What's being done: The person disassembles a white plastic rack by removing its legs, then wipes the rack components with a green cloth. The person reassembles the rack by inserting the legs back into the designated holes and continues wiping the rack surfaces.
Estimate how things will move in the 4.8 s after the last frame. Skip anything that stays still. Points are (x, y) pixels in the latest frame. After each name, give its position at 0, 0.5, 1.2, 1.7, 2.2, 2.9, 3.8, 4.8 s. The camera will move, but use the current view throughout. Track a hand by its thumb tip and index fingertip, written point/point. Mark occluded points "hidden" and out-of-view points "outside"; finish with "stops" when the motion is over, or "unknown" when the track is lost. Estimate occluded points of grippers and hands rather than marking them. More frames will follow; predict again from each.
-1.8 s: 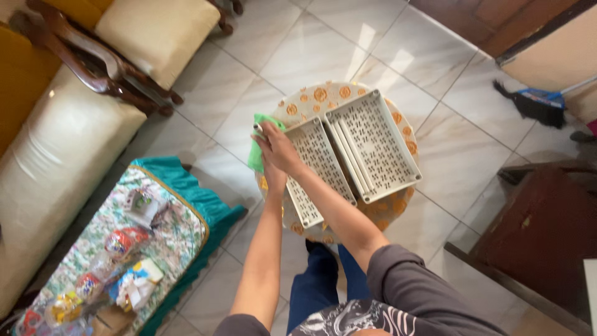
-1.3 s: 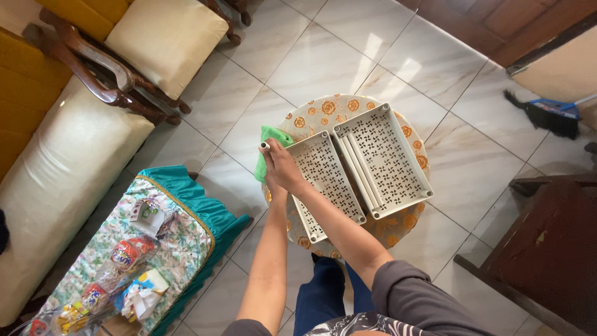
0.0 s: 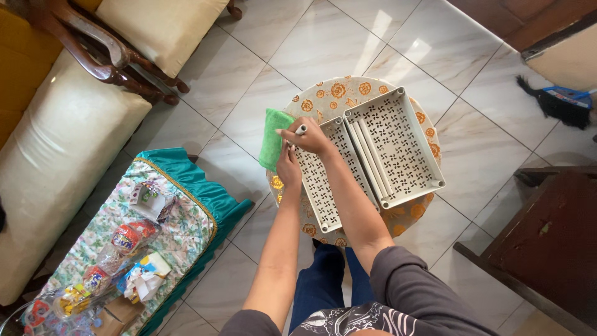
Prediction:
white perforated tray with caster wheels: (328, 177) (333, 178) (325, 165) (326, 165) (327, 166) (332, 172) (338, 177) (325, 183)
white plastic rack leg: (298, 133) (345, 128) (381, 137) (377, 145) (379, 154) stops
left hand: (292, 147)/(286, 138) (305, 153)/(287, 134) (364, 157)/(350, 143) (363, 155)/(346, 142) (362, 157)/(352, 156) (371, 172)/(363, 174) (296, 162)/(288, 161) (292, 166)/(291, 176)
right hand: (277, 131)/(291, 142) (343, 122)/(342, 106) (377, 138)/(383, 132) (379, 146)/(385, 140) (408, 166)/(413, 159) (439, 171)/(441, 158) (440, 170)/(446, 165) (364, 189)/(371, 175)

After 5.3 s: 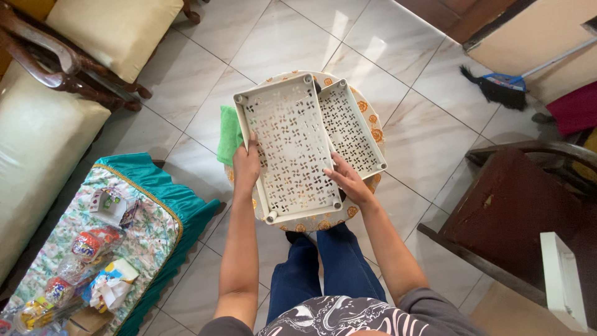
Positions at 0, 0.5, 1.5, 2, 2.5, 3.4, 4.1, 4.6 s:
white perforated tray with caster wheels: (288, 149) (279, 133) (295, 144) (293, 140) (304, 143) (300, 141) (299, 133) (286, 107)
left hand: (252, 136)/(258, 147) (234, 128)/(243, 129) (301, 163)/(294, 154) (320, 150)/(303, 143) (323, 147)/(309, 147) (315, 143)/(304, 151) (316, 145)/(302, 153) (333, 189)/(329, 182)
right hand: (328, 170)/(322, 153) (346, 167)/(337, 174) (329, 138)/(325, 150) (346, 120)/(328, 131) (326, 125)/(326, 129) (331, 139)/(331, 131) (330, 142)/(332, 133) (323, 146)/(321, 120)

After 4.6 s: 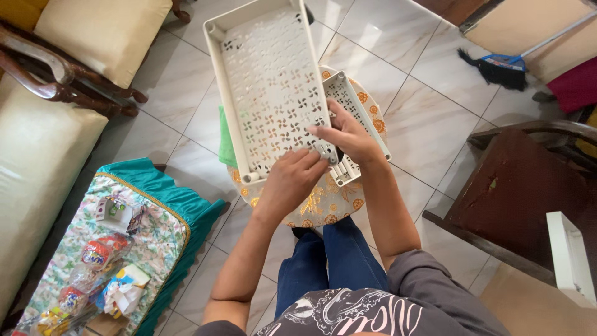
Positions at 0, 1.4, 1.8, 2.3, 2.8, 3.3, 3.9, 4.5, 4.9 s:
white perforated tray with caster wheels: (272, 91) (281, 124) (284, 156) (285, 162) (288, 158) (283, 161) (285, 160) (284, 169) (277, 143)
green cloth: (226, 140) (226, 140) (226, 140) (226, 140) (226, 140) (226, 140) (215, 114) (252, 65) (340, 102)
left hand: (328, 171)/(323, 165) (251, 148)/(232, 130) (257, 164)/(247, 156) (263, 171)/(256, 167) (270, 168)/(260, 164) (269, 176)/(260, 171) (275, 169)/(271, 166) (261, 169)/(253, 165) (250, 149)/(243, 144)
right hand: (315, 129)/(311, 103) (331, 155)/(321, 128) (317, 144)/(321, 145) (334, 143)/(341, 133) (326, 147)/(337, 133) (310, 133)/(313, 125) (236, 116)/(237, 95) (280, 84)/(275, 76) (367, 113)/(361, 100)

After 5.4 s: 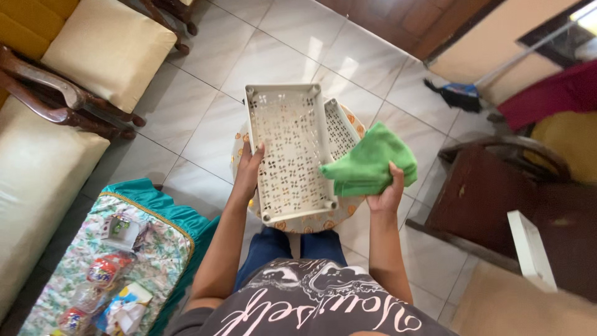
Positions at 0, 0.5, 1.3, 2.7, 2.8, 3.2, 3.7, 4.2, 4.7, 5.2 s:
white perforated tray with caster wheels: (291, 152) (305, 161) (327, 180) (325, 188) (326, 187) (322, 181) (313, 174) (316, 178) (308, 165) (319, 183)
green cloth: (373, 163) (399, 172) (348, 122) (307, 124) (304, 124) (343, 121) (332, 109) (335, 122) (338, 114) (302, 149)
left hand: (261, 145)/(254, 138) (278, 156)/(274, 142) (295, 169)/(286, 146) (300, 177)/(290, 157) (295, 173)/(289, 159) (296, 169)/(289, 161) (289, 164)/(274, 154) (289, 165)/(276, 157) (284, 160)/(270, 147) (296, 178)/(282, 157)
right hand: (392, 168)/(386, 155) (394, 179)/(404, 167) (323, 140)/(338, 112) (302, 138)/(303, 128) (313, 142)/(311, 134) (345, 137)/(348, 128) (341, 123)/(340, 118) (334, 128)/(337, 123) (329, 123)/(336, 100) (295, 159)/(296, 135)

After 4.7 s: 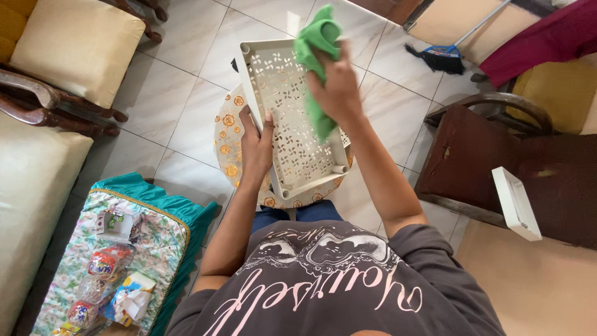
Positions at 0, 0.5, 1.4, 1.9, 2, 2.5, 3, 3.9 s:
white perforated tray with caster wheels: (294, 118) (308, 135) (287, 113) (288, 117) (287, 118) (297, 114) (291, 111) (301, 109)
green cloth: (319, 61) (288, 105) (275, 155) (288, 160) (312, 133) (285, 158) (279, 176) (283, 159)
left hand: (269, 113)/(254, 104) (284, 131)/(267, 112) (258, 111)/(247, 101) (259, 117)/(249, 101) (258, 117)/(249, 101) (264, 117)/(255, 103) (262, 114)/(251, 101) (268, 113)/(259, 99)
right hand: (311, 71)/(316, 45) (282, 115)/(279, 89) (284, 178)/(270, 169) (305, 177)/(293, 168) (314, 158)/(300, 142) (279, 173)/(275, 155) (284, 193)/(273, 183) (294, 181)/(275, 162)

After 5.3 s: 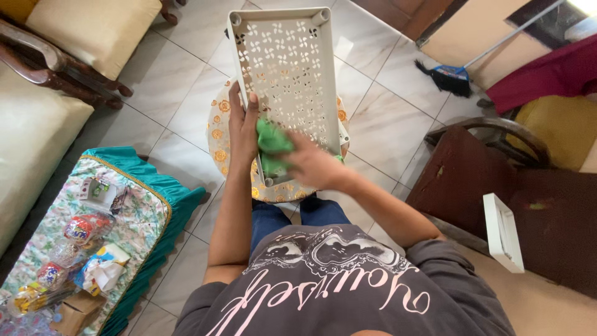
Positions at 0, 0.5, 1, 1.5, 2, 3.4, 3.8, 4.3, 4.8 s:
white perforated tray with caster wheels: (286, 91) (276, 86) (264, 92) (254, 85) (253, 71) (243, 58) (245, 50) (248, 56) (254, 58)
green cloth: (275, 145) (294, 159) (288, 135) (281, 150) (261, 119) (287, 109) (257, 129) (268, 155) (257, 130)
left hand: (252, 94)/(243, 78) (245, 100)/(234, 82) (230, 104)/(224, 86) (214, 100)/(210, 85) (217, 78)/(205, 64) (210, 69)/(198, 51) (210, 66)/(196, 47) (215, 68)/(200, 49) (219, 71)/(207, 52)
right hand: (292, 169)/(271, 153) (297, 173)/(292, 165) (306, 155)/(291, 150) (297, 163)/(294, 163) (270, 144)/(258, 127) (302, 139)/(286, 135) (270, 149)/(257, 146) (292, 157)/(271, 161) (264, 148)/(253, 143)

